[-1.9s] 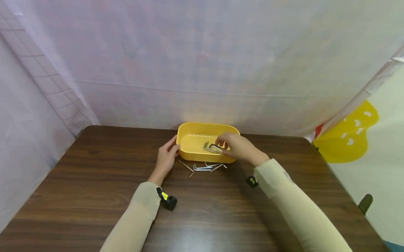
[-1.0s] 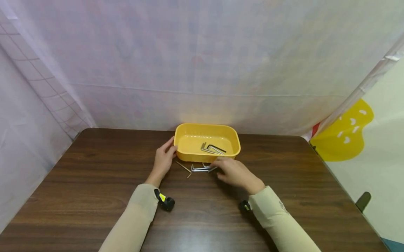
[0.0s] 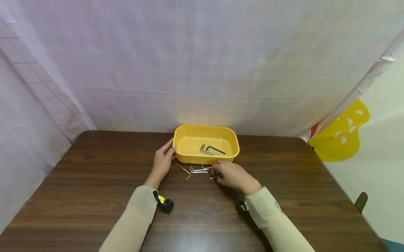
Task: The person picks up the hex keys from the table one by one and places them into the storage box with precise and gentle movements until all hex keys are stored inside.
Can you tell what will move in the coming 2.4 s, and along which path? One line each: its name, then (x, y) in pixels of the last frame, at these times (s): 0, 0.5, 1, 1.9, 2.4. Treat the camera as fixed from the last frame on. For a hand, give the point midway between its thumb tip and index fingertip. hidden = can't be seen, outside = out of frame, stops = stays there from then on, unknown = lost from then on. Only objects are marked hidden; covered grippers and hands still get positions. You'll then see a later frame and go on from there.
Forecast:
small silver hex key: (214, 177) (213, 177) (215, 177) (217, 156) (216, 146)
right hand: (222, 175) (222, 176) (223, 177) (225, 157) (222, 147)

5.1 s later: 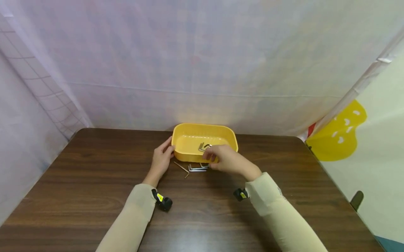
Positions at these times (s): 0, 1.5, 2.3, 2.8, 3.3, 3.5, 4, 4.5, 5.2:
silver hex key: (198, 171) (198, 175) (200, 177) (198, 177) (207, 163) (211, 154) (211, 146) (209, 149) (209, 149)
right hand: (213, 162) (206, 174) (209, 178) (206, 177) (216, 163) (218, 155) (218, 147) stops

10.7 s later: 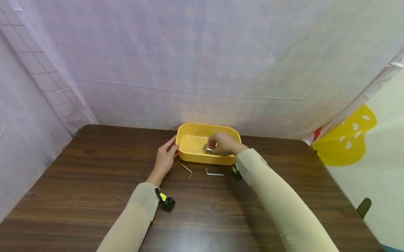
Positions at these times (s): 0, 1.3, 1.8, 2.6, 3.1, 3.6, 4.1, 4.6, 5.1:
thin silver hex key: (215, 174) (215, 174) (215, 174) (212, 174) (211, 176) (210, 177) (209, 176) (212, 165) (214, 149)
right hand: (217, 150) (219, 146) (222, 157) (219, 173) (219, 177) (218, 177) (218, 177) (221, 166) (222, 150)

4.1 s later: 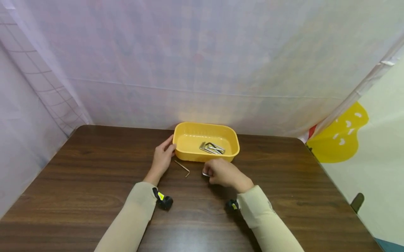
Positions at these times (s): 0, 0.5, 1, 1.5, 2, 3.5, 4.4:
thin silver hex key: (206, 175) (209, 164) (211, 148) (208, 148) (207, 149) hidden hidden
right hand: (215, 176) (218, 164) (218, 149) (215, 148) (215, 148) (194, 154) (194, 171)

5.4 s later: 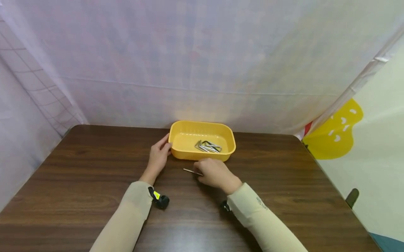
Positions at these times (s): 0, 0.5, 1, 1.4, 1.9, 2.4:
brass-colored hex key: (193, 172) (190, 172) (190, 173) (194, 175) (206, 152) (211, 146)
right hand: (206, 174) (198, 172) (198, 173) (201, 173) (210, 153) (213, 143)

